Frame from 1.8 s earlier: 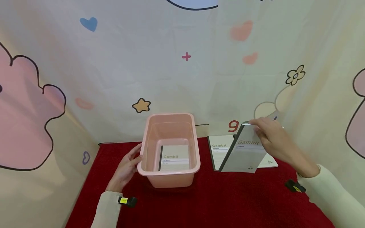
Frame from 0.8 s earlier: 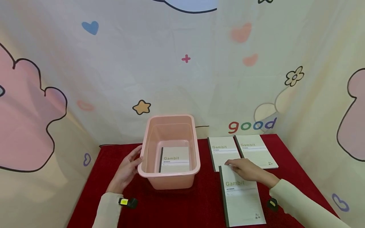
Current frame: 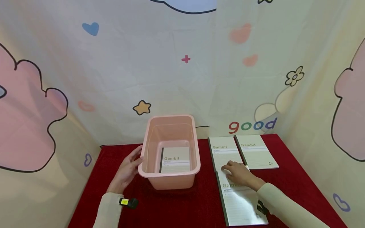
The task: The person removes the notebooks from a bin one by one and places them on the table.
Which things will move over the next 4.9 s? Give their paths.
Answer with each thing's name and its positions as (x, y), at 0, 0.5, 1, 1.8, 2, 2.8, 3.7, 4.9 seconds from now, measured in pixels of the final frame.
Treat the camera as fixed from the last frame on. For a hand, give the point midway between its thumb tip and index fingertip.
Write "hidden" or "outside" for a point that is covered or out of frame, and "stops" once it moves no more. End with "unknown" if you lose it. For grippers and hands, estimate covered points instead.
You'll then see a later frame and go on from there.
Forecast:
right hand: (223, 169) (222, 171) (222, 159) (213, 139) (207, 133) (181, 114) (165, 127) (169, 149)

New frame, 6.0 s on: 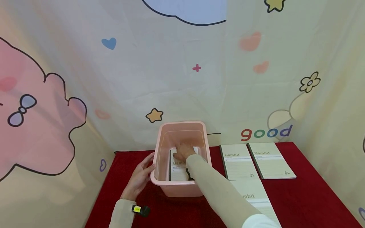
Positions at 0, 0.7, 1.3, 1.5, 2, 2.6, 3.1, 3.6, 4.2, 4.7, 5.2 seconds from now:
white Gambit notebook: (182, 166) (182, 167) (184, 166) (184, 165) (183, 154) (186, 126) (224, 113) (262, 142) (295, 198) (308, 210) (299, 211)
right hand: (178, 148) (180, 149) (180, 148) (180, 146) (177, 129) (191, 101) (233, 87) (262, 115) (270, 164) (278, 175) (272, 176)

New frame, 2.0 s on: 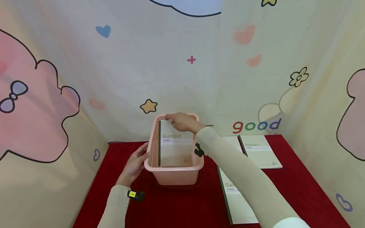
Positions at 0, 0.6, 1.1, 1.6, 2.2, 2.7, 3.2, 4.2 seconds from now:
white Gambit notebook: (176, 144) (179, 116) (214, 103) (250, 132) (279, 184) (289, 196) (282, 197) (282, 198)
right hand: (171, 121) (185, 93) (225, 79) (252, 108) (258, 155) (265, 165) (260, 166) unknown

